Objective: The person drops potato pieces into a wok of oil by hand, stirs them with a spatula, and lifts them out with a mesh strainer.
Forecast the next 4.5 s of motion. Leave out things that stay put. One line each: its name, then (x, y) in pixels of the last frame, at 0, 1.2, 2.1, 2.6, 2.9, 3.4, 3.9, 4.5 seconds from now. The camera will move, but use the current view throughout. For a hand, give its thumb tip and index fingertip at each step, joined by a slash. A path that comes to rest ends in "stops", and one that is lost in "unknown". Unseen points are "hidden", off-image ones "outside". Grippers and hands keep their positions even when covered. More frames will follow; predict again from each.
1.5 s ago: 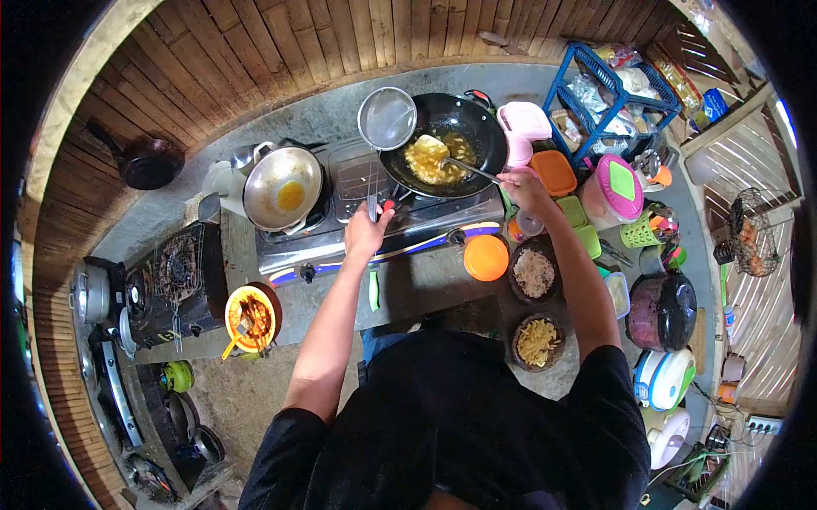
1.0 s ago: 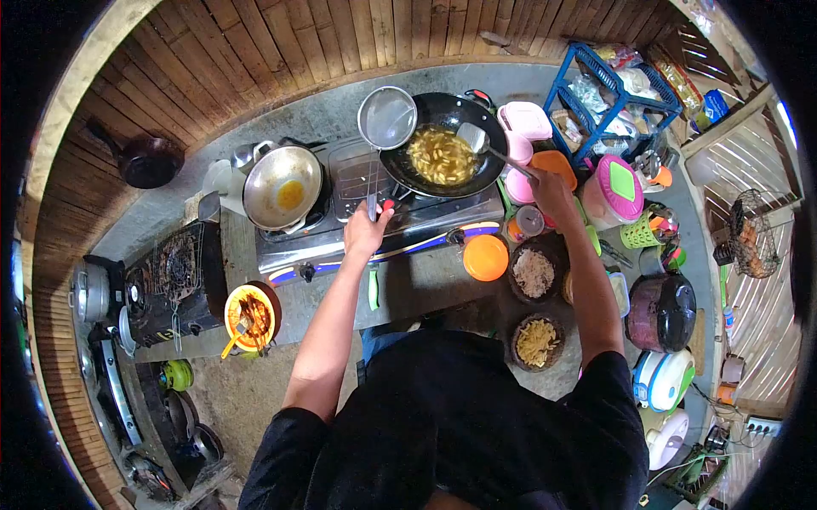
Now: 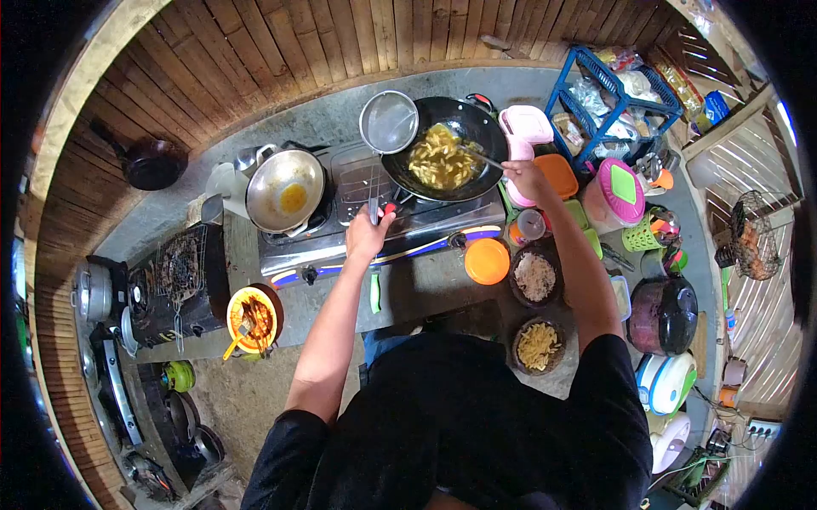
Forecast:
long metal spatula: (475, 154) (474, 146) (494, 143) (464, 176) (484, 139) (459, 157) (493, 148) (475, 145)
right hand: (506, 166)/(504, 157) (520, 179)/(517, 172) (528, 174)/(526, 164) (513, 191)/(510, 186) (521, 171)/(517, 162) (502, 177)/(499, 171) (527, 173)/(526, 166) (513, 174)/(511, 165)

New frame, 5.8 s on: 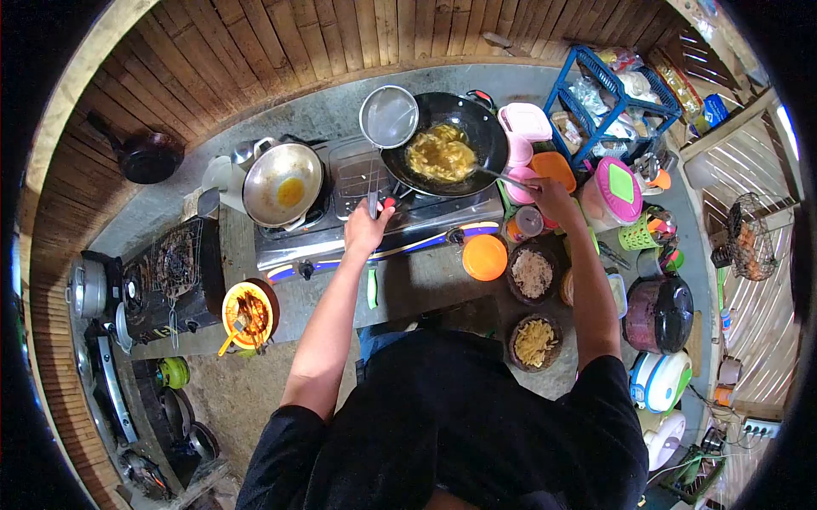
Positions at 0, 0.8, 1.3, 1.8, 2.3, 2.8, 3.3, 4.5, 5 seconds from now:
long metal spatula: (484, 171) (477, 138) (453, 155) (487, 162) (458, 157) (484, 157) (482, 138) (477, 170) (497, 137)
right hand: (529, 185)/(524, 178) (513, 167)/(513, 160) (507, 182)/(502, 172) (531, 179)/(529, 172) (510, 183)/(504, 178) (521, 178)/(517, 168) (524, 176)/(520, 163) (522, 187)/(519, 178) (529, 170)/(528, 160)

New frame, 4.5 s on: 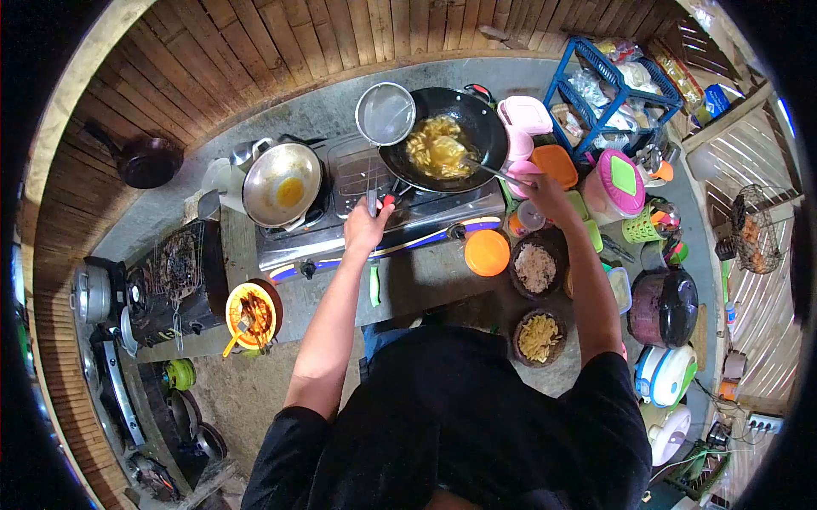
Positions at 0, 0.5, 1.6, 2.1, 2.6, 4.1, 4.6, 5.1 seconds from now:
long metal spatula: (476, 164) (496, 131) (462, 147) (497, 127) (464, 152) (485, 160) (478, 129) (458, 154)
right hand: (523, 181)/(520, 172) (529, 164)/(528, 154) (508, 166)/(504, 158) (531, 161)/(530, 150) (515, 181)/(511, 173) (529, 172)/(528, 165) (518, 162)/(516, 152) (486, 177)/(485, 170)

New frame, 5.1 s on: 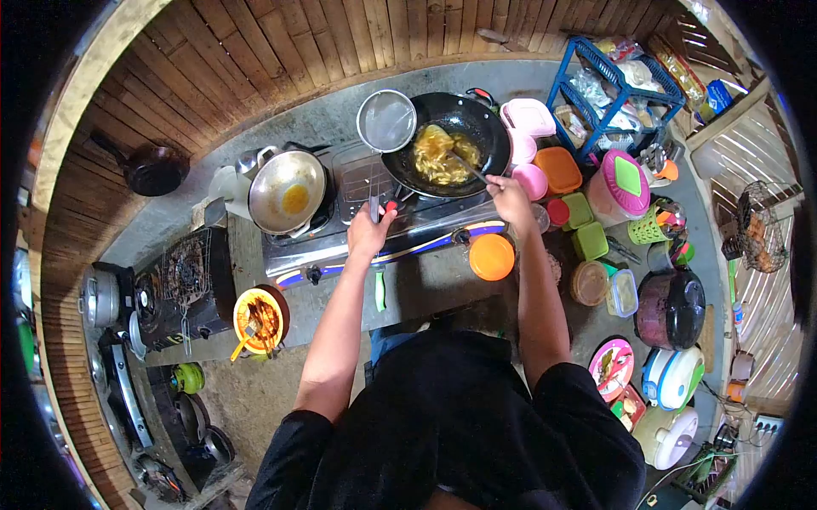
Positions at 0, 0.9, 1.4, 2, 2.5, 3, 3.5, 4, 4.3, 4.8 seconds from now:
long metal spatula: (460, 159) (495, 162) (472, 148) (457, 166) (497, 143) (463, 176) (495, 136) (453, 156) (490, 140) (452, 171)
right hand: (488, 181)/(487, 174) (531, 182)/(530, 176) (514, 180)/(512, 169) (502, 184)/(499, 176) (534, 173)/(533, 163) (515, 190)/(509, 182) (524, 167)/(522, 156) (498, 179)/(494, 172) (521, 182)/(520, 168) (491, 205)/(491, 195)

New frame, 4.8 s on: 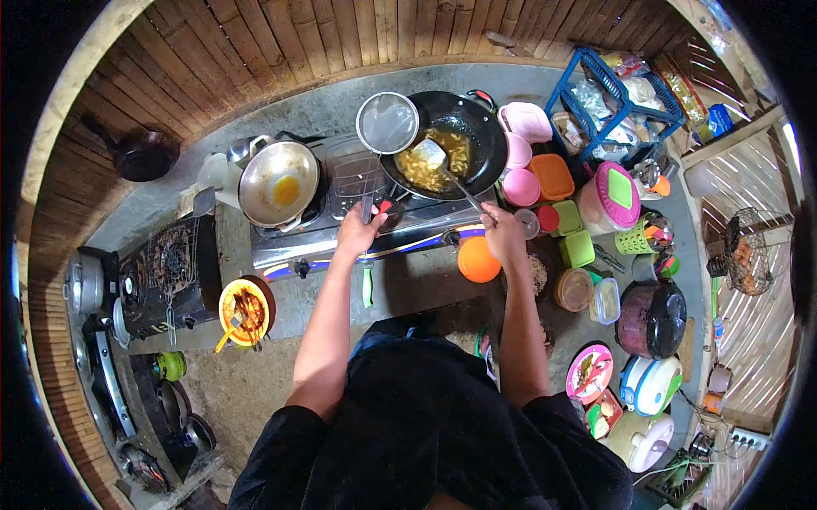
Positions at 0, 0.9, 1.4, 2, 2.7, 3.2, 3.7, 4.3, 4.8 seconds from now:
long metal spatula: (449, 175) (472, 159) (458, 191) (483, 169) (486, 159) (467, 157) (459, 179) (488, 167) (468, 162)
right hand: (486, 212)/(486, 201) (499, 203)/(501, 191) (492, 213)/(493, 207) (503, 203)/(506, 199) (503, 194)/(505, 182) (497, 198)/(498, 187) (491, 208)/(493, 201) (515, 199)/(515, 192) (500, 203)/(502, 192)

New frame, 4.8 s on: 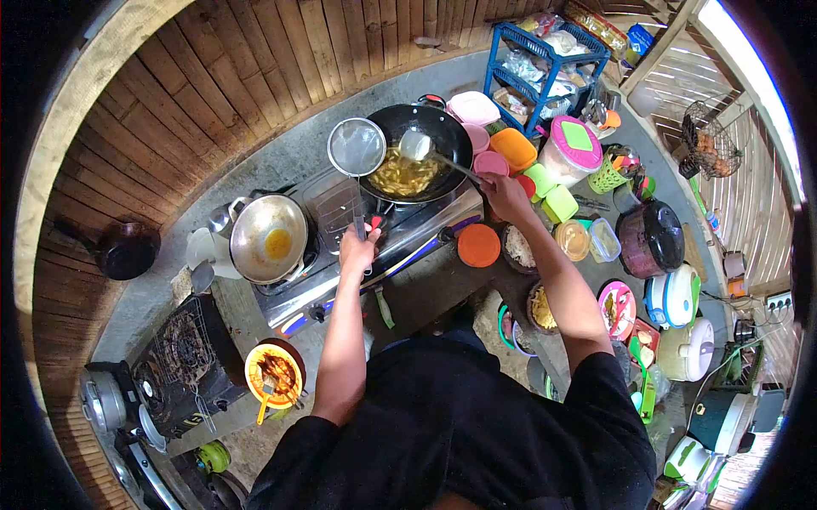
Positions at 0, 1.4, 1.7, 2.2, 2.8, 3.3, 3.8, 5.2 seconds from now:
long metal spatula: (440, 158) (429, 172) (453, 145) (428, 166) (450, 178) (450, 145) (429, 166) (458, 169)
right hand: (481, 183)/(480, 174) (470, 189)/(466, 182) (484, 174)/(482, 164) (470, 186)/(466, 181) (485, 187)/(482, 178) (486, 174)/(483, 165) (464, 182)/(462, 177) (519, 176)/(507, 166)

